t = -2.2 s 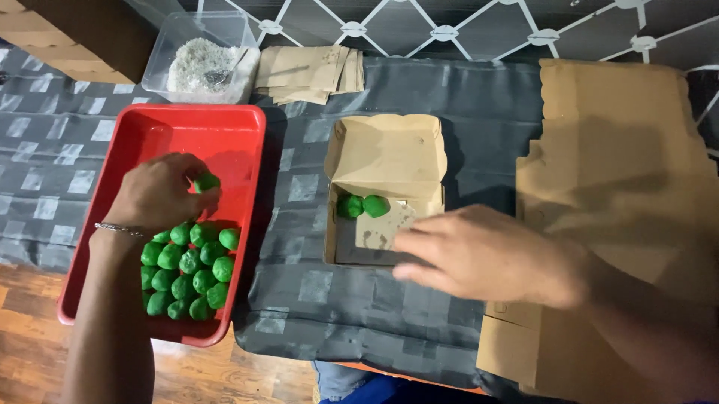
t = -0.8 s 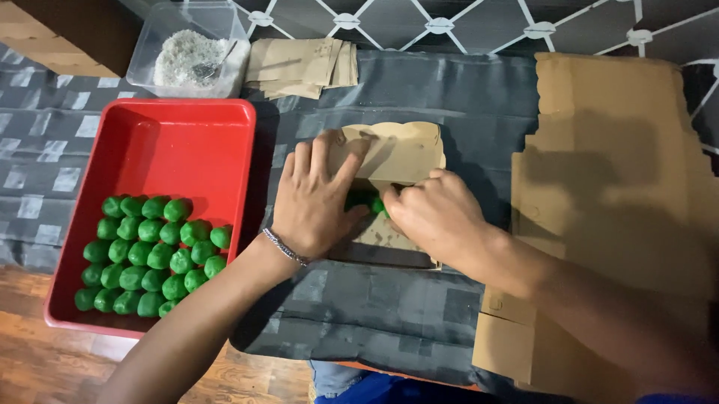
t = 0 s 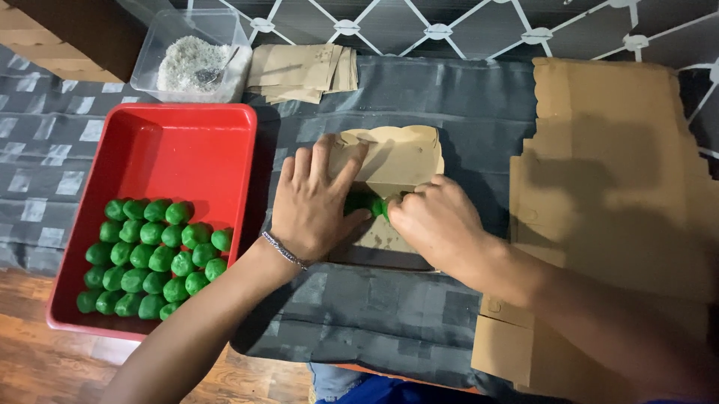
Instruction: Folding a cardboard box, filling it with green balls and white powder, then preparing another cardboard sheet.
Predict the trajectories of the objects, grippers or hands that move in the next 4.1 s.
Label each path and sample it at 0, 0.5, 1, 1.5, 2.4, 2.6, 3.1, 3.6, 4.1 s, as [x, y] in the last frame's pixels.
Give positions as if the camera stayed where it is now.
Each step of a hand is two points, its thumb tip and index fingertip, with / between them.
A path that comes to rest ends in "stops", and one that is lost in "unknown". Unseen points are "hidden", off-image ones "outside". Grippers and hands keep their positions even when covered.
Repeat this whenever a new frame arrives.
green ball: [178, 212] [175, 211] [174, 210] [203, 171] [402, 213] [393, 215] [404, 212] [416, 210] [416, 211]
left hand: [360, 219]/[362, 146] [234, 186]/[230, 152] [186, 220]/[187, 205] [213, 174]/[192, 156] [391, 210]/[389, 164] [381, 226]/[382, 210] [382, 230]/[382, 218] [383, 231]/[382, 220] [376, 231]/[384, 219]
right hand: [403, 216]/[402, 215] [381, 252]/[392, 249] [402, 275]/[427, 275] [406, 237]/[413, 252] [411, 231]/[405, 209] [411, 224]/[408, 208] [419, 220]/[412, 218] [435, 217]/[450, 233] [423, 232]/[436, 241]

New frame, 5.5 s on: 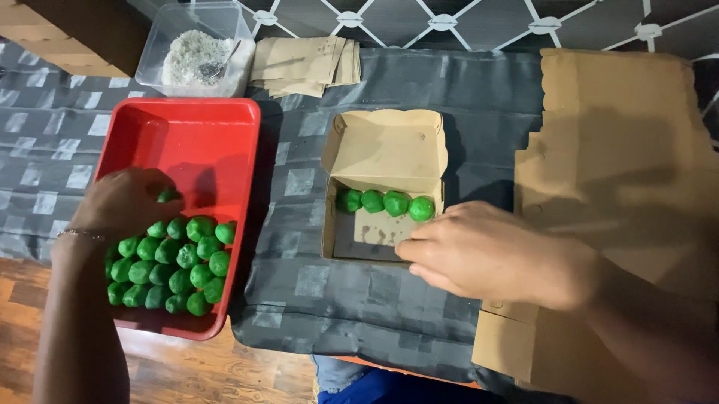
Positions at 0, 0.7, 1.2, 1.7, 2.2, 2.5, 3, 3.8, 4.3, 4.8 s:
green ball: [167, 195] [271, 217] [361, 236] [352, 224] stops
green ball: [142, 201] [142, 201] [142, 201] [142, 201] [142, 201] [141, 197] [140, 193] [354, 219] [367, 222] [375, 224]
left hand: [182, 204]/[174, 195] [375, 223]/[364, 165] [327, 231]/[320, 202] [325, 232]/[329, 182] [320, 225]/[317, 183] [190, 182]/[183, 165] [165, 205]/[146, 203] [357, 236]/[348, 146] [363, 231]/[378, 167] [340, 227]/[338, 195]
right hand: [417, 269]/[434, 265] [378, 232]/[377, 205] [357, 244]/[360, 233] [363, 233]/[362, 223] [363, 229]/[371, 230] [390, 289]/[404, 279] [388, 292]/[412, 287] [366, 241]/[338, 198] [372, 236]/[373, 215] [377, 233]/[386, 217]

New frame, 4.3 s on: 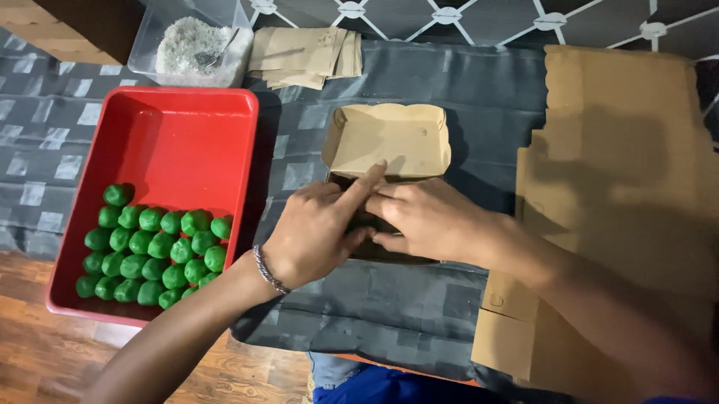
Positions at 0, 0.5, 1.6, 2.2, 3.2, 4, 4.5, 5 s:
green ball: [118, 194] [118, 194] [115, 195] hidden [387, 207] [391, 227] stops
left hand: [362, 231]/[378, 166] [338, 227]/[337, 194] [123, 199]/[131, 197] [144, 196]/[127, 191] [392, 219]/[382, 144] [360, 213]/[356, 214] [358, 210]/[358, 212] [351, 207]/[346, 201]
right hand: [371, 236]/[373, 215] [377, 233]/[385, 217] [374, 280]/[383, 273] [379, 276]/[379, 244] [391, 233]/[374, 186] [400, 239]/[401, 221] [391, 240]/[395, 218] [389, 239]/[394, 222]

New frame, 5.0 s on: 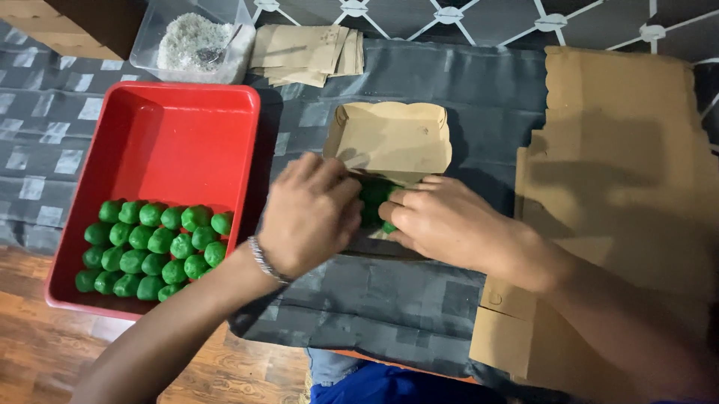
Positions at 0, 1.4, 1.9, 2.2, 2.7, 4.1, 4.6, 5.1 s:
clear plastic spoon: [219, 49] [219, 49] [219, 49] [219, 49] [219, 49] [213, 44] [220, 21] [216, 48]
green ball: [389, 223] [325, 210] stops
green ball: [222, 222] [271, 184] [404, 222] [405, 225] hidden [347, 217] stops
left hand: [353, 205]/[349, 199] [296, 188]/[272, 127] [408, 229]/[403, 139] [377, 242]/[387, 198] [385, 235]/[385, 197] [283, 225]/[271, 238] [265, 229]/[252, 213] [291, 239]/[265, 215]
right hand: [390, 237]/[395, 220] [418, 190]/[407, 179] [416, 251]/[411, 232] [408, 243]/[419, 217] [412, 238]/[418, 222] [224, 39]/[227, 29] [238, 10]/[235, 14] [238, 27]/[227, 42]

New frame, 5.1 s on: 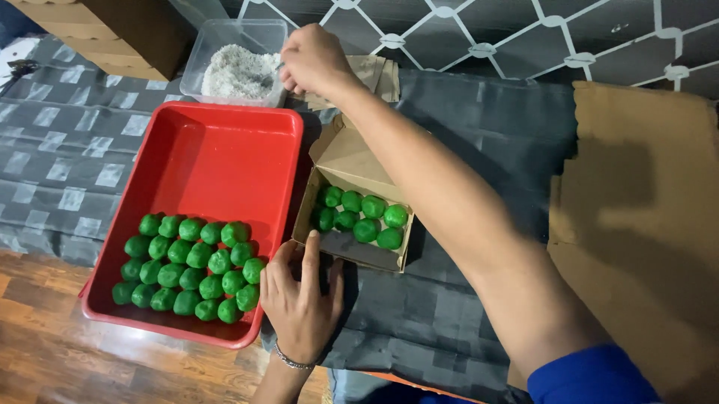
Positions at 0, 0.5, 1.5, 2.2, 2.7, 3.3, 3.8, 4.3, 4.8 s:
clear plastic spoon: [270, 74] [264, 77] [269, 74] [270, 55] [287, 42] [355, 161] [372, 227] [366, 238] [360, 241]
left hand: [335, 258]/[313, 233] [337, 260]/[304, 233] [335, 259]/[299, 234] [337, 261]/[298, 235] [334, 265]/[300, 237] [331, 265]/[314, 244] [320, 269]/[301, 247] [319, 269]/[311, 247] [320, 268]/[310, 247]
right hand: [290, 56]/[279, 69] [288, 55]/[285, 73] [293, 57]/[285, 75] [298, 39]/[287, 46] [323, 21]/[313, 28] [406, 133]/[392, 138] [405, 213]/[391, 212] [399, 255]/[383, 246] [388, 260]/[377, 249]

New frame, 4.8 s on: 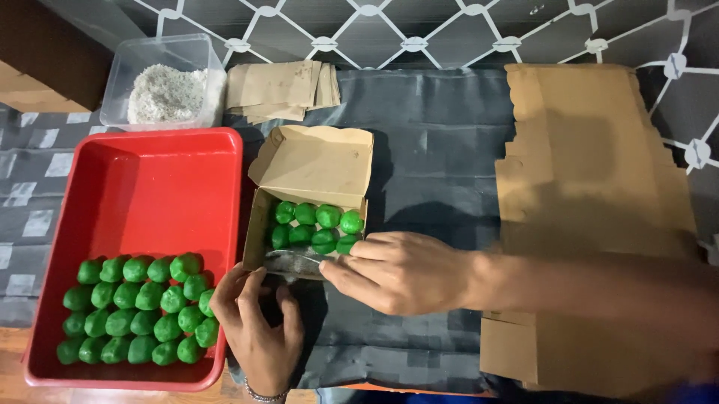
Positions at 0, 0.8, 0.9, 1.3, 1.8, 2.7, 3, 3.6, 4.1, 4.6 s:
clear plastic spoon: [306, 259] [239, 83] [209, 50] [187, 77] [190, 89] [198, 76] [207, 71] [257, 117] [342, 232] [345, 265]
left hand: [277, 289]/[262, 269] [283, 287]/[251, 272] [282, 286]/[249, 272] [284, 286]/[249, 271] [284, 285]/[248, 272] [281, 286]/[248, 270] [280, 285]/[267, 261] [285, 291]/[280, 270] [291, 300]/[276, 281] [297, 291]/[289, 273]
right hand: [340, 272]/[326, 263] [291, 60]/[285, 62] [240, 39]/[231, 42] [199, 67]/[203, 83] [212, 68]/[207, 77] [234, 56]/[230, 60] [247, 47]/[243, 53] [316, 81]/[305, 85] [390, 195]/[377, 202] [387, 268]/[378, 269]

